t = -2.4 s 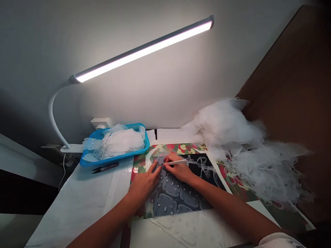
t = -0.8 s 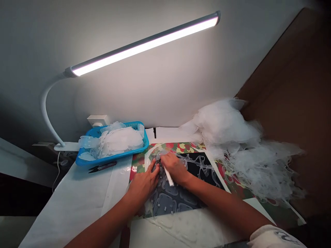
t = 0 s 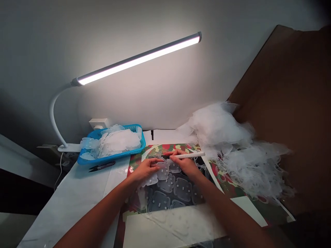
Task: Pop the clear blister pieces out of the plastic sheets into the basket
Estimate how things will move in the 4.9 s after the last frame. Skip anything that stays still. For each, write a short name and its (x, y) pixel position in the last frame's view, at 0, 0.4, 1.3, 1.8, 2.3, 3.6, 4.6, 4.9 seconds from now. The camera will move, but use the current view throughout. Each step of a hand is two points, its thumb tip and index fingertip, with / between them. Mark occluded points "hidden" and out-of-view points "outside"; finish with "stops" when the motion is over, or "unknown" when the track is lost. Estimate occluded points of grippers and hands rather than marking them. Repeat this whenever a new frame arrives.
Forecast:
white pen-shaped craft knife: (188, 156) (183, 152) (199, 159) (199, 159) (199, 157) (217, 177) (219, 182) (218, 181)
clear plastic blister sheet: (172, 195) (172, 195) (172, 195) (172, 195) (172, 195) (173, 176) stops
bunch of clear blister pieces: (154, 174) (156, 175) (131, 147) (142, 153) (124, 137) hidden hidden hidden
left hand: (164, 168)/(165, 162) (162, 171)/(163, 166) (139, 139)/(137, 140) (148, 142)/(146, 145) (134, 129)/(127, 127) (187, 203)/(194, 186) (204, 217)/(205, 217) (194, 212)/(200, 199)
right hand: (169, 158)/(173, 162) (167, 156)/(172, 159) (183, 155)/(185, 159) (183, 155)/(185, 160) (186, 154)/(188, 158) (201, 177)/(204, 180) stops

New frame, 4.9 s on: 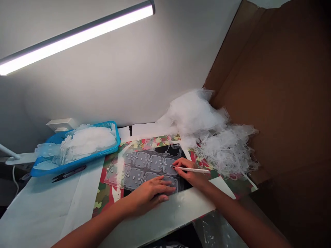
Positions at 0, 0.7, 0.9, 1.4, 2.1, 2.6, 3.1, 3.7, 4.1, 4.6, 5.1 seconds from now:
white pen-shaped craft knife: (193, 169) (187, 173) (189, 175) (194, 171) (189, 179) (216, 164) (202, 158) (193, 163) (198, 160) (174, 170) (169, 172)
bunch of clear blister pieces: (171, 166) (171, 166) (171, 166) (171, 166) (171, 166) (188, 158) (176, 171) (173, 179) (160, 189) (139, 186) (140, 180)
left hand: (168, 204)/(176, 190) (166, 192)/(173, 177) (165, 192)/(173, 178) (164, 191)/(172, 177) (163, 192)/(171, 178) (163, 193)/(171, 180) (181, 163)/(174, 164) (171, 174)/(169, 178) (159, 177)/(155, 180) (146, 180)/(151, 174) (145, 187)/(154, 175)
right hand: (176, 167)/(179, 172) (174, 175)/(175, 178) (175, 176)/(176, 180) (179, 172)/(180, 175) (173, 177)/(176, 180) (197, 156)/(199, 163) (184, 155)/(186, 159) (180, 158)/(178, 160) (181, 155)/(181, 157) (160, 171)/(163, 175) (157, 173)/(159, 176)

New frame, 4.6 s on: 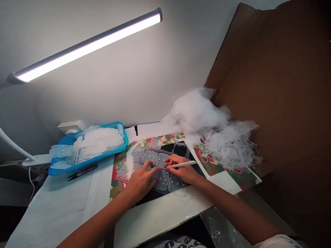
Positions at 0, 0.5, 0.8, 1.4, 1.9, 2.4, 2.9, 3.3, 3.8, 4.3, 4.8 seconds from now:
white pen-shaped craft knife: (182, 165) (176, 168) (177, 169) (191, 154) (183, 148) (184, 151) (162, 159) (160, 162) (164, 161) (184, 150) (170, 145)
bunch of clear blister pieces: (150, 180) (151, 175) (152, 172) (153, 166) (164, 166) (159, 177) (134, 185) (136, 180) (138, 174) (139, 168) (149, 169)
left hand: (155, 176)/(159, 170) (155, 183)/(162, 171) (155, 184)/(163, 172) (166, 155)/(163, 163) (164, 161)/(164, 165) (154, 171)/(158, 174) (143, 176)/(147, 167) (143, 179)/(147, 169) (141, 180)/(149, 170) (147, 148)/(150, 161) (154, 164)/(156, 160)
right hand: (168, 167)/(172, 170) (165, 169)/(167, 172) (168, 160)/(165, 162) (173, 154)/(175, 158) (170, 152)/(174, 155) (172, 152)/(173, 155) (150, 163)/(154, 165) (149, 164)/(152, 166) (155, 155)/(154, 159) (166, 151)/(169, 154) (157, 153)/(162, 153)

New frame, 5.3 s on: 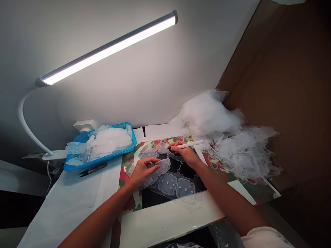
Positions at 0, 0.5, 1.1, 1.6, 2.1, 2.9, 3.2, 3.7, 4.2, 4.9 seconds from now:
white pen-shaped craft knife: (188, 145) (185, 154) (186, 154) (189, 152) (191, 151) (159, 160) (157, 161) (182, 145) (179, 147) (170, 136)
bunch of clear blister pieces: (156, 171) (157, 169) (147, 159) (99, 140) hidden hidden hidden hidden hidden hidden
bunch of clear blister pieces: hidden hidden hidden hidden hidden (149, 158) (149, 158) (164, 144) (154, 159) (151, 157)
left hand: (160, 166)/(162, 163) (159, 170)/(161, 163) (147, 152)/(147, 157) (107, 129)/(104, 129) (164, 177)/(166, 165) (148, 179)/(147, 167) (148, 181)/(147, 167) (148, 182)/(147, 169) (157, 151)/(159, 154) (152, 156)/(150, 156)
right hand: (172, 148)/(176, 151) (171, 160)/(176, 161) (171, 159)/(175, 161) (173, 157)/(175, 159) (177, 150)/(180, 153) (148, 163)/(150, 165) (148, 163)/(151, 166) (170, 143)/(169, 146) (161, 150)/(166, 153) (158, 138)/(162, 140)

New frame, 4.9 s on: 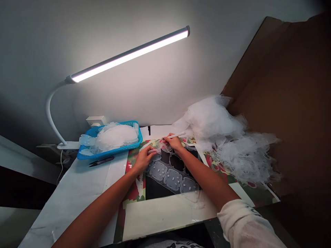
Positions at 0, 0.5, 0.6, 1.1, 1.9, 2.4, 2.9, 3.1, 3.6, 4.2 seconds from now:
white pen-shaped craft knife: (175, 136) (174, 133) (180, 136) (203, 148) (204, 181) (205, 187) (238, 171) (231, 178) (212, 157) (219, 158)
clear plastic blister sheet: (170, 174) (168, 168) (168, 168) (174, 165) (172, 157) stops
bunch of clear blister pieces: (156, 153) (154, 152) (156, 152) (162, 170) hidden hidden hidden (174, 169) (188, 172) (178, 168)
left hand: (157, 152)/(155, 152) (159, 151)/(156, 146) (161, 153)/(158, 146) (177, 164)/(179, 157) (176, 193)/(182, 180) (174, 193)/(182, 180) (181, 184)/(182, 179) (188, 157)/(187, 170) (190, 166)/(191, 168) (179, 162)/(174, 166)
right hand: (163, 137)/(167, 139) (162, 135)/(165, 137) (168, 137)/(170, 140) (193, 143)/(193, 145) (190, 179)/(193, 183) (189, 181)/(190, 185) (216, 161)/(219, 168) (205, 169)/(208, 174) (198, 160)/(201, 165) (202, 158)/(206, 162)

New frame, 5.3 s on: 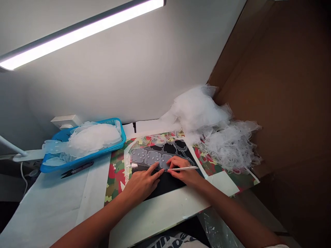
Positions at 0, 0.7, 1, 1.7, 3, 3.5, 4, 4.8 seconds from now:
white pen-shaped craft knife: (183, 169) (183, 176) (211, 151) (188, 148) (189, 156) (195, 159) (196, 164) (194, 162)
bunch of clear blister pieces: (145, 192) (147, 193) (145, 194) (166, 168) (155, 166) (157, 165) (160, 169) (159, 168)
left hand: (156, 179)/(163, 171) (154, 181)/(163, 171) (155, 182)/(163, 172) (168, 162)/(169, 162) (162, 161)/(157, 157) (166, 160)/(166, 158) (169, 162)/(167, 158) (167, 160)/(163, 164)
right hand: (169, 170)/(173, 173) (173, 162)/(168, 162) (193, 146)/(196, 152) (173, 154)/(179, 157) (172, 162)/(176, 165) (176, 158)/(176, 161) (179, 155)/(178, 159) (174, 159)/(177, 164)

